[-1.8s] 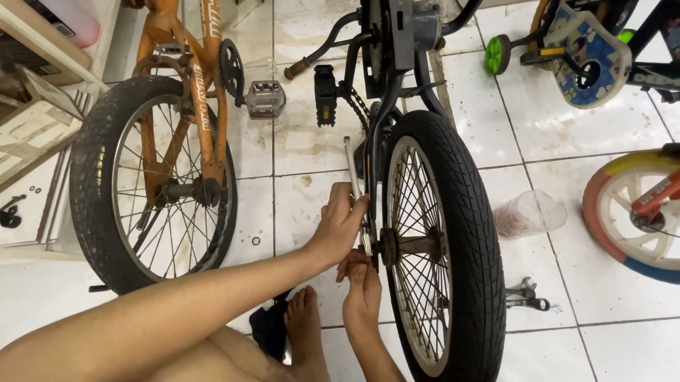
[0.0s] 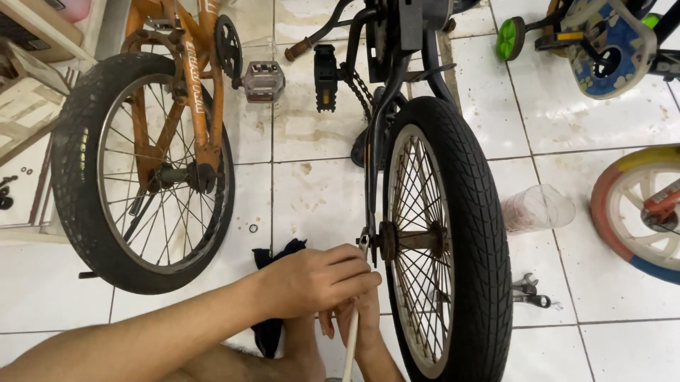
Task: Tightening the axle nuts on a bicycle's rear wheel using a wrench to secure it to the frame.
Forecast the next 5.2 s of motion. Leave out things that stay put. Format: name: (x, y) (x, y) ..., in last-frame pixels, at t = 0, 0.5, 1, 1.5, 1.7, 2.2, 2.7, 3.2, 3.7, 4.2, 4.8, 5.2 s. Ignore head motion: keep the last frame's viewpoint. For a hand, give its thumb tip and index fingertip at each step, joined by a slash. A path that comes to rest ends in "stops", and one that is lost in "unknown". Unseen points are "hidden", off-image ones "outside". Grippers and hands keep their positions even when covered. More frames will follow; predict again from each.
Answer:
silver adjustable wrench: (356, 302) (356, 291) (365, 259) (367, 253) (359, 254) (360, 236) (348, 207) (356, 185) (377, 208) (371, 224) (344, 295) (352, 292)
left hand: (356, 287)/(377, 275) (337, 262)/(351, 223) (354, 277)/(355, 261) (361, 263)/(361, 258) (357, 256)/(366, 245) (355, 244)/(355, 235) (349, 216)/(348, 205) (356, 198)/(352, 185) (371, 219)/(371, 219) (389, 244)/(387, 252) (347, 254)/(352, 218) (354, 263)/(355, 237)

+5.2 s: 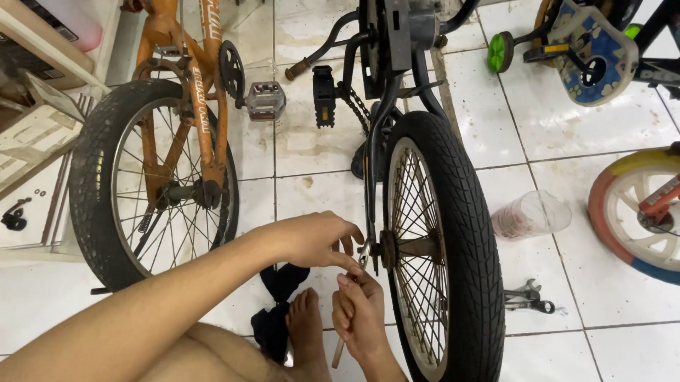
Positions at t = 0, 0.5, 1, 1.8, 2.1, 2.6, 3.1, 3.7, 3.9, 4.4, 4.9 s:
silver adjustable wrench: (352, 300) (364, 264) (365, 263) (363, 238) (354, 228) (345, 198) (354, 196) (373, 235) (377, 265) (364, 308) (348, 310)
left hand: (353, 271)/(354, 246) (365, 278)/(354, 272) (365, 270)/(366, 255) (353, 248)/(353, 237) (344, 231)/(352, 226) (346, 210)/(347, 200) (353, 191)/(353, 195) (362, 229)/(355, 233) (374, 255)/(382, 255) (356, 302)/(387, 222) (361, 273)/(335, 249)
right hand: (344, 277)/(345, 282) (350, 276)/(347, 267) (352, 274)/(357, 260) (345, 271)/(354, 256) (347, 271)/(352, 259) (346, 272)/(345, 263) (347, 267)/(342, 263) (372, 277)/(349, 261) (378, 270)/(367, 261) (373, 264)/(381, 266) (366, 276)/(362, 280)

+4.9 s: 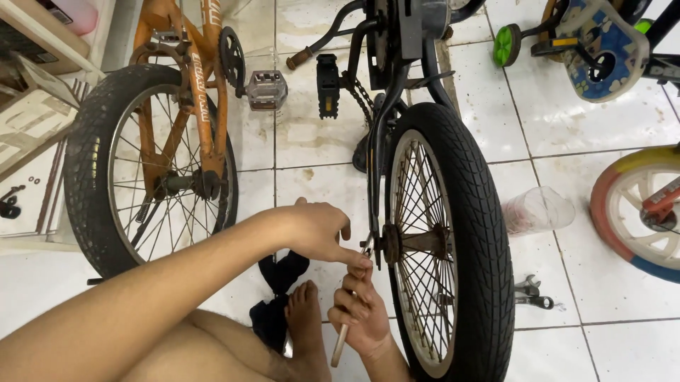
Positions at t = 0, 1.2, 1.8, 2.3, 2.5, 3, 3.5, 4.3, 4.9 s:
silver adjustable wrench: (352, 302) (371, 255) (361, 233) (363, 240) (365, 243) (368, 256) (367, 257) (372, 259) (370, 265)
left hand: (366, 265)/(339, 241) (365, 278)/(357, 271) (353, 240)/(359, 235) (352, 254)/(360, 250) (351, 256)/(363, 252) (360, 272)/(365, 268) (364, 276)/(363, 274) (366, 273)/(365, 272) (372, 286)/(373, 284)
right hand: (370, 268)/(366, 273) (356, 275)/(346, 264) (342, 266)/(352, 250) (347, 267)/(350, 252) (348, 267)/(353, 250) (351, 273)/(352, 265) (356, 271)/(343, 268) (361, 269)/(348, 260) (359, 277)/(351, 267)

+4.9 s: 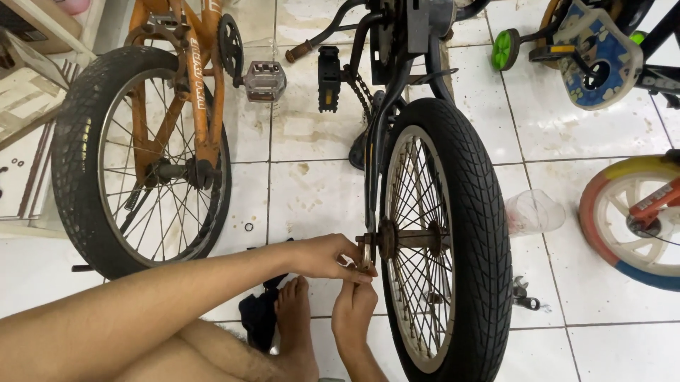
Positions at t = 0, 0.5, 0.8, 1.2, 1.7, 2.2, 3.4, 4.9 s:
silver adjustable wrench: (364, 261) (364, 262) (361, 266) (366, 260) (363, 249) (359, 233) (356, 182) (396, 230)
left hand: (366, 282)/(367, 280) (368, 283)/(374, 282) (366, 288)/(370, 292) (371, 277)/(368, 281) (353, 261)/(353, 258) (351, 237)/(352, 227) (356, 197)/(351, 194) (408, 246)/(419, 252)
right hand: (353, 273)/(345, 263) (356, 278)/(346, 276) (348, 286)/(338, 280) (356, 278)/(348, 268) (339, 268)/(346, 254) (337, 268)/(342, 253) (343, 265)/(340, 260) (385, 261)/(386, 249)

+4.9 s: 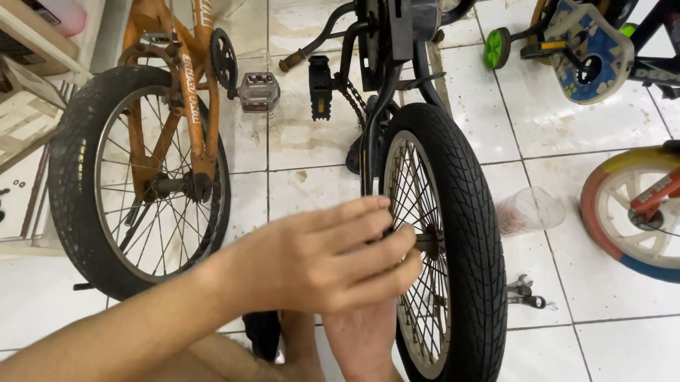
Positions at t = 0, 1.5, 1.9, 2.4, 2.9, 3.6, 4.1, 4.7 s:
silver adjustable wrench: (380, 236) (362, 306) (359, 306) (369, 302) (368, 290) (364, 278) (367, 272) (365, 269)
left hand: (394, 251)/(404, 257) (344, 257)/(346, 255) (345, 252)/(347, 253) (349, 251)/(347, 250) (347, 254)/(347, 251) (345, 255)/(348, 254) (346, 256)/(350, 254) (343, 256)/(342, 250)
right hand: (377, 265)/(377, 253) (347, 275)/(333, 283) (348, 274)/(336, 285) (356, 277)/(342, 288) (356, 278)/(344, 288) (353, 271)/(337, 287) (356, 270)/(340, 284) (355, 268)/(338, 280)

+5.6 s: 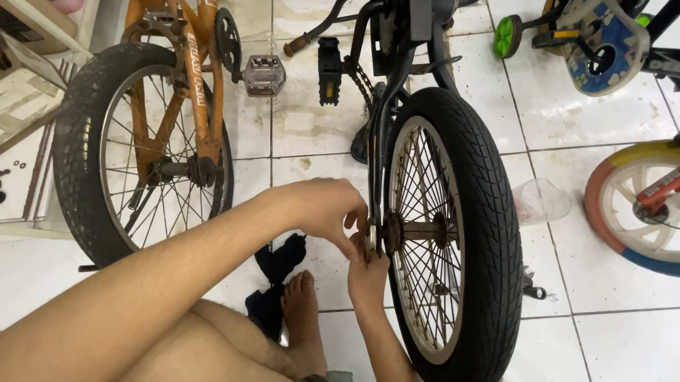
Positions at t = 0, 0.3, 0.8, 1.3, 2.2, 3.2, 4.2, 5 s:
left hand: (353, 265)/(354, 237) (366, 272)/(356, 247) (368, 272)/(361, 263) (366, 271)/(357, 264) (363, 274)/(358, 264) (366, 281)/(363, 273) (365, 272)/(357, 266) (364, 273)/(357, 259)
right hand: (357, 248)/(351, 252) (350, 244)/(352, 238) (354, 258)/(365, 238) (353, 262)/(368, 244) (359, 266)/(354, 255) (361, 268)/(358, 254) (359, 263)/(358, 251) (356, 263)/(357, 248)

